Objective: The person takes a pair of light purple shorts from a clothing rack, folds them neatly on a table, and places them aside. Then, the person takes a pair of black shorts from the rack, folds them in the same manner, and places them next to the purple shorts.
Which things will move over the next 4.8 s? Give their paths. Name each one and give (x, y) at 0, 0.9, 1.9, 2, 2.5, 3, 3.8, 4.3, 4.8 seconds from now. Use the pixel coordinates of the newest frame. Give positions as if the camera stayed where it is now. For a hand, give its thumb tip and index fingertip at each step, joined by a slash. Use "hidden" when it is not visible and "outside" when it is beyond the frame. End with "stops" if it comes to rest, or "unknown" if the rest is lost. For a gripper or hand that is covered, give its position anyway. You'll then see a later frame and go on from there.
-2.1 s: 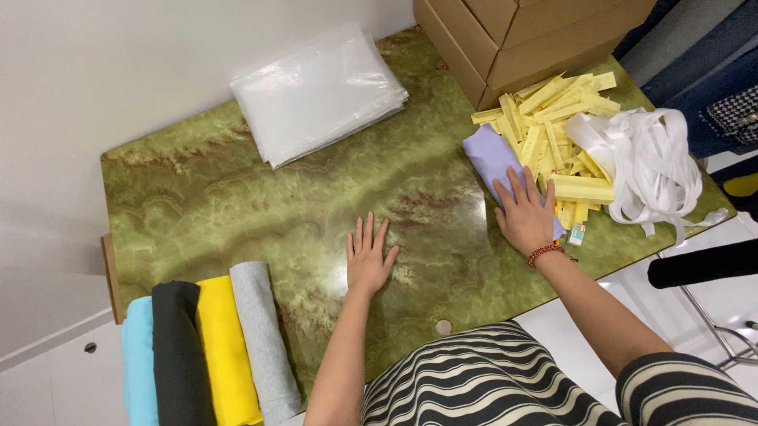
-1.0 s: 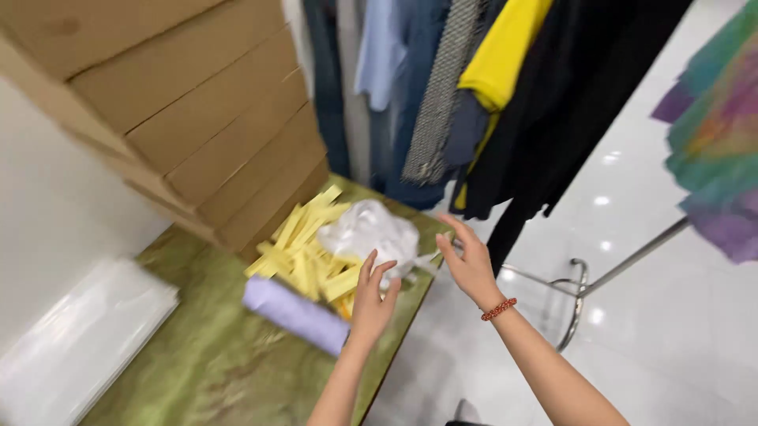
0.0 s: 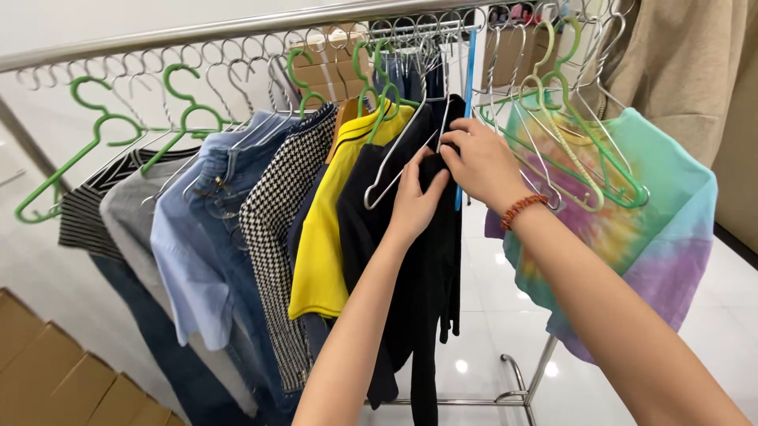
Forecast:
black drawstring pants: (438, 243) (422, 264) (432, 321) (434, 325) (464, 350) outside outside outside outside
left hand: (445, 173)/(426, 147) (418, 210)/(409, 213) (422, 231)/(419, 224) (428, 232)/(423, 226) (445, 321)/(454, 310) (531, 352)/(503, 343) outside outside outside
right hand: (442, 147)/(443, 140) (423, 135)/(414, 138) (483, 195)/(473, 197) (474, 276)/(470, 273) (544, 321)/(547, 306) (550, 425)/(510, 352) (548, 401)/(544, 382) (575, 415)/(582, 400) (575, 384)/(586, 386)

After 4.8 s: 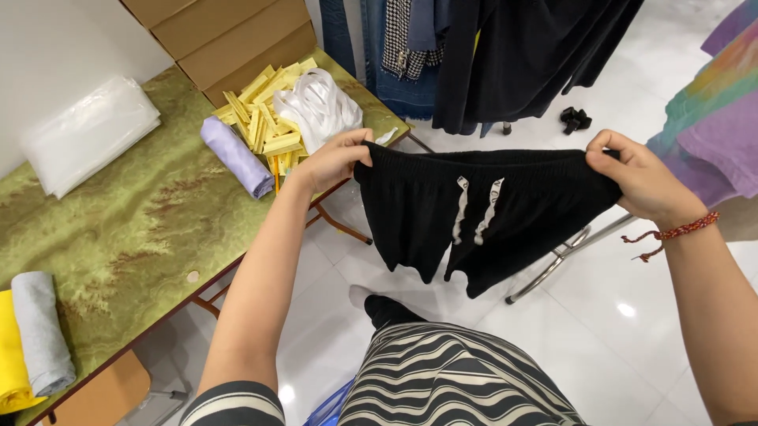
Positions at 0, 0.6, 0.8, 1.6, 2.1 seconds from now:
black drawstring pants: (474, 207) (469, 209) (472, 206) (488, 170) (495, 196)
left hand: (371, 164)/(359, 153) (450, 165)/(441, 137) (475, 155)/(468, 133) (492, 134)/(480, 97) (481, 174)/(450, 99)
right hand: (588, 154)/(596, 163) (519, 141)/(512, 143) (493, 133)/(494, 133) (514, 126)/(531, 90) (554, 138)/(553, 108)

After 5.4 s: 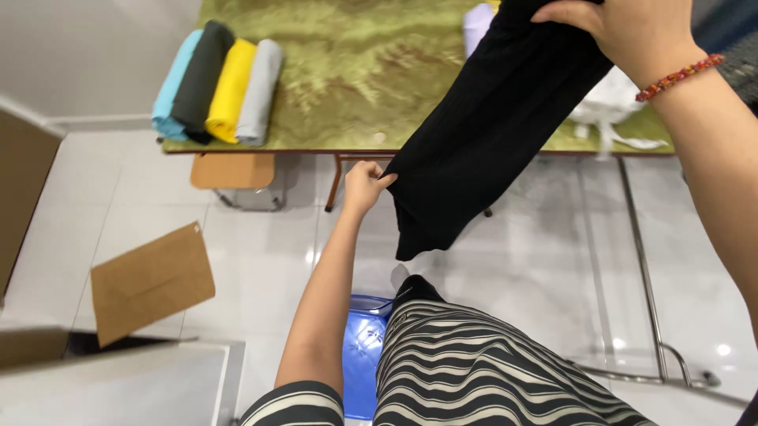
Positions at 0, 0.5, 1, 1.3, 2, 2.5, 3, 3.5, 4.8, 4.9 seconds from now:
black drawstring pants: (491, 118) (389, 76) (385, 48) (372, 24) (381, 33) (382, 29) (381, 40) (379, 48) (373, 68) (373, 69)
left hand: (395, 177)/(377, 181) (299, 132)/(290, 133) (293, 87)/(294, 92) (300, 64)/(303, 68) (325, 45)/(318, 43) (350, 44)/(349, 39) (348, 42)/(349, 40) (349, 47)/(350, 30) outside/(339, 24) outside/(339, 24)

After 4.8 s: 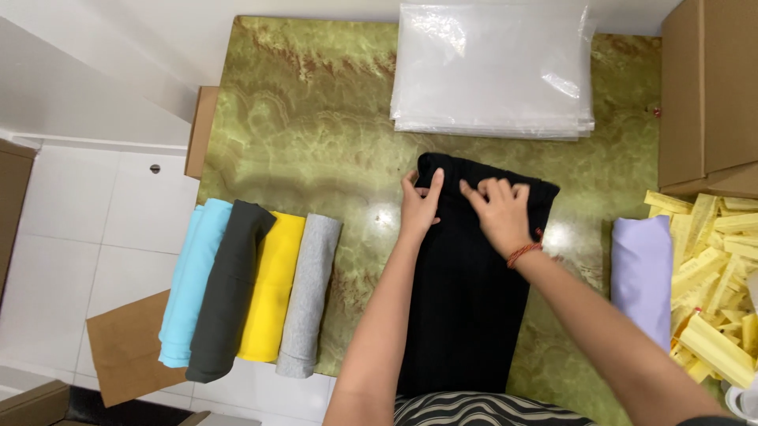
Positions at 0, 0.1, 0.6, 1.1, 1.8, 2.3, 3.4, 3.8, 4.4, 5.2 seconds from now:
black drawstring pants: (471, 278) (472, 283) (469, 272) (460, 276) (458, 288) (458, 291) (447, 303) (441, 318) (443, 333) (464, 299)
left hand: (443, 171)/(418, 175) (452, 167)/(419, 177) (440, 178)/(428, 180) (425, 194)/(412, 190) (414, 203)/(411, 201) (439, 182)/(417, 193) (405, 238)/(386, 237) (401, 270)/(409, 214) (417, 302)/(421, 261) (428, 249)/(431, 205)
right hand: (475, 202)/(464, 188) (472, 212)/(460, 198) (511, 205)/(524, 176) (509, 210)/(505, 171) (522, 223)/(500, 202) (502, 233)/(510, 190) (487, 259)/(492, 217) (490, 279)/(478, 250) (476, 311)/(490, 260) (509, 250)/(511, 213)

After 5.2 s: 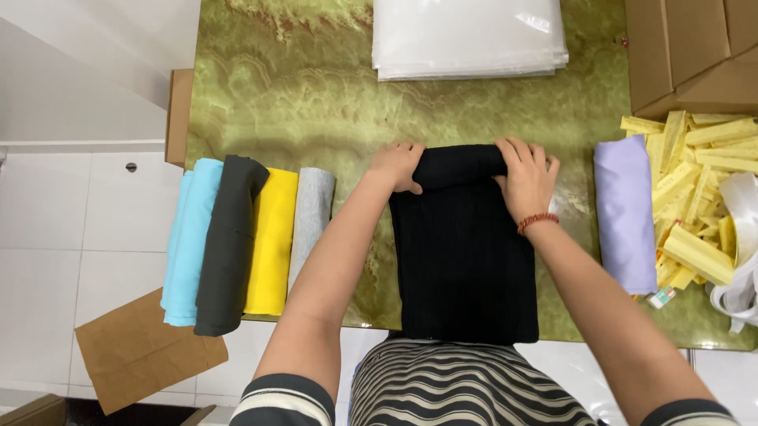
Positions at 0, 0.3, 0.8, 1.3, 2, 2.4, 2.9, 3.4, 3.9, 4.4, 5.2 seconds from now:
black drawstring pants: (462, 237) (462, 244) (465, 257) (461, 255) (470, 275) (459, 253) (457, 251) (454, 260) (452, 281) (439, 240) (437, 235)
left hand: (423, 193)/(422, 151) (419, 192)/(426, 162) (429, 230)/(437, 203) (436, 230)/(449, 167) (452, 257)/(458, 225) (450, 225)/(443, 178) (431, 216)/(433, 180) (418, 213)/(432, 191) (413, 264)/(435, 247) (402, 231)/(415, 210) (498, 291)/(499, 267)
right hand: (500, 184)/(499, 145) (493, 196)/(502, 155) (474, 223)/(474, 180) (474, 218)/(469, 180) (470, 266)/(467, 214) (468, 226)/(464, 182) (471, 225)/(471, 174) (490, 225)/(485, 183) (464, 249)/(481, 207) (456, 215)/(461, 174) (454, 216)/(450, 176)

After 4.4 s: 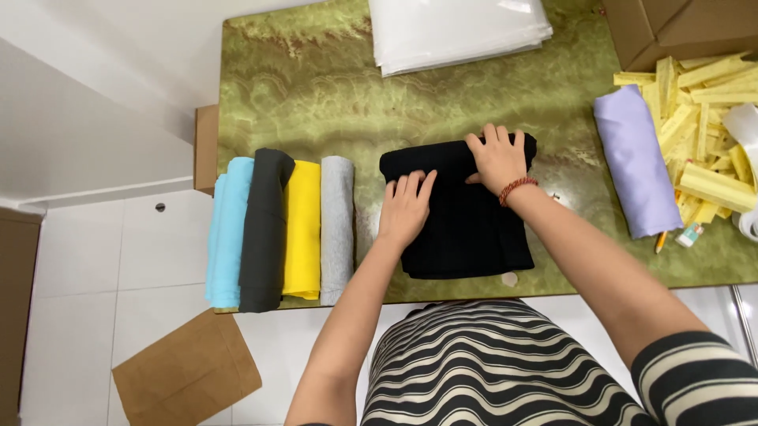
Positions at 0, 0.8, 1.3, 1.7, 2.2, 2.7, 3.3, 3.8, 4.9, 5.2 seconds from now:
black drawstring pants: (459, 204) (457, 199) (457, 200) (455, 209) (462, 214) (470, 205) (467, 219) (467, 199) (588, 171) (601, 157)
left hand: (423, 197)/(433, 173) (524, 240)/(522, 221) (496, 263)/(496, 234) (457, 260)/(457, 240) (422, 216)/(422, 179) (426, 195)/(436, 168) (441, 235)/(445, 204) (441, 220)/(450, 166) (465, 212)/(451, 179) (465, 212)/(451, 182)
right hand: (472, 182)/(471, 141) (471, 181)/(461, 140) (476, 186)/(464, 144) (476, 190)/(460, 152) (473, 234)/(471, 205) (487, 252)/(473, 231) (498, 205)/(506, 166) (499, 217)/(495, 169) (579, 203)/(611, 159) (588, 191)/(603, 144)

